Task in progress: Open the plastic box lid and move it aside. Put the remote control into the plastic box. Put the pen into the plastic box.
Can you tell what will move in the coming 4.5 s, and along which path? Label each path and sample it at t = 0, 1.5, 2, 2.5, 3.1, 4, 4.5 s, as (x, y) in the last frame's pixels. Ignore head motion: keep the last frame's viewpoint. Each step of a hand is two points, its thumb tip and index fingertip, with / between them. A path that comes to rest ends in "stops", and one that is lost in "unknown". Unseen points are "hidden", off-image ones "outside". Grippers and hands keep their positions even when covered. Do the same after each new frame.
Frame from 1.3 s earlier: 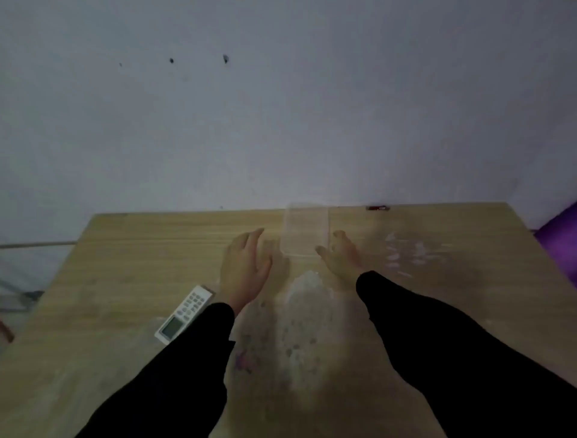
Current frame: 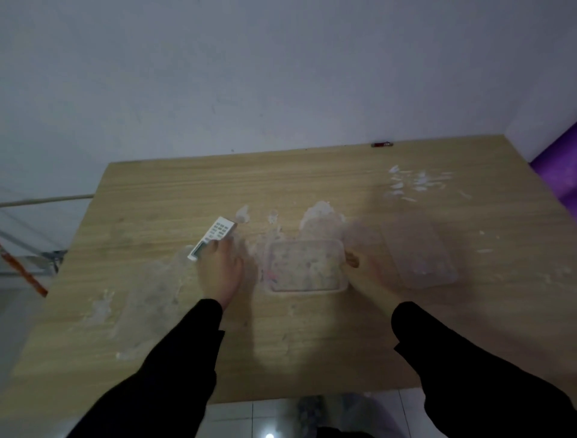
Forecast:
white remote control: (211, 238) (311, 280) stops
small red and silver pen: (382, 144) (382, 144) (382, 144) (384, 143) (337, 186) (297, 238) (287, 230)
left hand: (236, 258)/(229, 245) (307, 238)/(311, 234) (338, 189)/(318, 177) (343, 186)/(319, 176) (330, 207)/(329, 206) (290, 255)/(287, 257) (296, 246)/(297, 242)
right hand: (339, 260)/(337, 251) (355, 249)/(349, 242) (396, 172)/(390, 160) (386, 151)/(386, 150) (332, 209)/(333, 210) (320, 254)/(317, 252) (399, 262)/(399, 258)

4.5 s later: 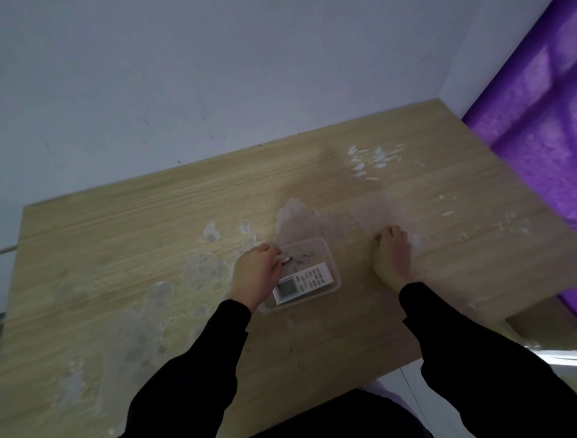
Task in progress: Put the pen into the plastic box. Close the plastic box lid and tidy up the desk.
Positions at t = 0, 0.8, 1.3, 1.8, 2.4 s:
clear plastic lid: (386, 226) (294, 243) (292, 266) (294, 272) (292, 275)
left hand: (280, 257)/(280, 252) (268, 248)/(266, 248) (267, 270)/(250, 272) (262, 282)/(247, 274) (280, 266)/(266, 242)
right hand: (378, 245)/(378, 241) (325, 227)/(333, 226) (315, 240)/(317, 238) (314, 243)/(313, 243) (297, 261)/(308, 235)

